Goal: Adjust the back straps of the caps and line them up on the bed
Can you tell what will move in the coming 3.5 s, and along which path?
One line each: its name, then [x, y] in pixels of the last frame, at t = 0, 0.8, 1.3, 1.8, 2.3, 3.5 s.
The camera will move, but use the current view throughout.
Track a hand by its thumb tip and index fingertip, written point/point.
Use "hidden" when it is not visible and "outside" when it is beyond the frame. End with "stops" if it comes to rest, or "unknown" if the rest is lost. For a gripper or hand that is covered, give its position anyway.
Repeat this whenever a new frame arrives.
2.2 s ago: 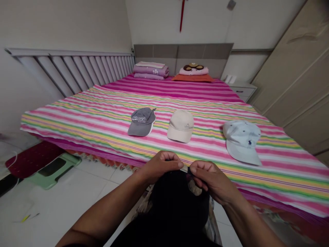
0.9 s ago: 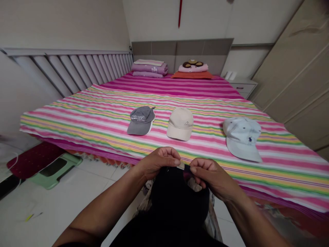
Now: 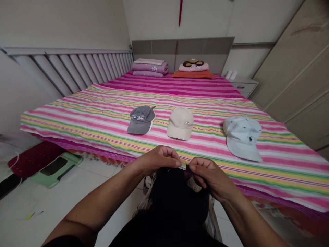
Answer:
left hand: [183, 166]/[179, 163] [185, 171]/[183, 163] [185, 171]/[184, 163] [184, 169]/[183, 163] [184, 161]/[183, 164] [176, 158]/[175, 164]
right hand: [189, 164]/[192, 172] [188, 164]/[190, 172] [188, 165]/[190, 171] [188, 162]/[190, 171] [193, 157]/[191, 171] [206, 165]/[204, 169]

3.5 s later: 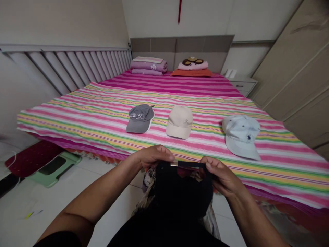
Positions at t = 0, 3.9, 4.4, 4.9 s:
navy baseball cap: [183, 193] hidden [200, 176] [198, 174]

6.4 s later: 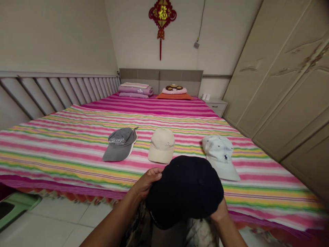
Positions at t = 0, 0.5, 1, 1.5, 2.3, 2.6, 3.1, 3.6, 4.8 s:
navy baseball cap: [186, 189] [191, 151] [190, 145] [191, 147] [189, 148] [189, 149] [188, 150] [178, 156] [178, 156]
gray cap with white lettering: [120, 143] [120, 143] [120, 143] [120, 143] [120, 143] [120, 143] [120, 143] [120, 143] [112, 145]
beige baseball cap: [162, 145] [162, 145] [162, 145] [162, 145] [162, 145] [163, 147] [162, 147] [150, 153] [150, 153]
left hand: [162, 177]/[166, 172] [175, 147]/[177, 143] [185, 155]/[181, 149] [183, 157]/[180, 151] [158, 159]/[157, 160] [160, 163]/[158, 164] [160, 164]/[160, 166] [128, 167]/[128, 168] [101, 156]/[99, 156]
right hand: [217, 181]/[205, 179] [200, 165]/[197, 161] [199, 153]/[200, 154] [200, 156]/[200, 155] [191, 167]/[195, 169] [192, 167]/[196, 170] [192, 168]/[195, 170] [186, 194]/[189, 192] [172, 206]/[176, 205]

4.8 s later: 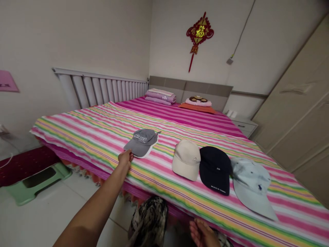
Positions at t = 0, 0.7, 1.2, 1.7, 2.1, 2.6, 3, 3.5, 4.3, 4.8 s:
gray cap with white lettering: [141, 142] [166, 150] [191, 203] [192, 216] [195, 227] [194, 239] [188, 246] outside outside outside
left hand: [132, 150]/[130, 150] [155, 167]/[154, 158] [163, 202]/[173, 199] [167, 176]/[175, 172] [180, 192]/[183, 187] [188, 192]/[188, 191] [192, 197]/[192, 197] [193, 200]/[192, 195] [192, 198]/[190, 192] [192, 200]/[190, 194]
right hand: [194, 220]/[196, 220] [195, 195]/[186, 196] [219, 180]/[205, 179] [220, 214]/[214, 206] [234, 220]/[223, 210] [238, 220]/[231, 224] [226, 214]/[216, 215] [205, 205]/[203, 210] [195, 203]/[196, 207] [196, 201]/[195, 205]

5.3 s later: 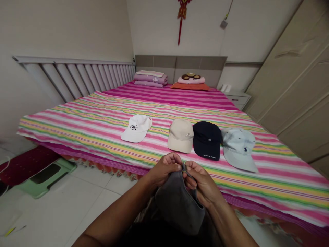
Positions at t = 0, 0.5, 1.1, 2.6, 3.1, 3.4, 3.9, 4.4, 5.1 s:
gray cap with white lettering: [179, 203] [179, 201] [183, 198] [190, 205] [183, 203] [181, 205] stops
left hand: [183, 168]/[179, 162] [181, 159]/[181, 167] [184, 165]/[179, 168] [191, 178]/[188, 178] [189, 175]/[185, 176] [190, 175]/[184, 176] [187, 177]/[183, 174] [189, 181]/[190, 175] [187, 178]/[186, 174]
right hand: [186, 167]/[187, 167] [187, 165]/[186, 164] [185, 173]/[187, 171] [196, 164]/[196, 169] [193, 169]/[195, 173] [190, 169]/[194, 173] [188, 173]/[194, 177] [195, 166]/[196, 170] [195, 165]/[196, 169]

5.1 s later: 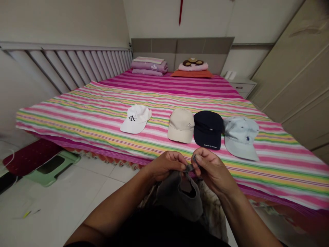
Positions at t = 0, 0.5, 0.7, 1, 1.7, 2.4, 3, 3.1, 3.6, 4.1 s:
gray cap with white lettering: [179, 196] [180, 194] [185, 194] [187, 195] [186, 195] [181, 197] [180, 196] stops
left hand: [186, 168]/[186, 164] [186, 165]/[184, 162] [186, 165]/[185, 162] [186, 165]/[186, 163] [186, 167]/[186, 164] [180, 167]/[184, 153] [177, 156]/[177, 163] [179, 157]/[177, 163] [177, 162]/[173, 164] [173, 162]/[167, 163]
right hand: [195, 155]/[195, 158] [191, 159]/[193, 160] [190, 160]/[193, 160] [191, 161]/[194, 160] [191, 167]/[194, 163] [181, 172]/[179, 162] [181, 171]/[180, 173] [181, 170]/[180, 173] [181, 169]/[181, 167] [183, 170]/[183, 169]

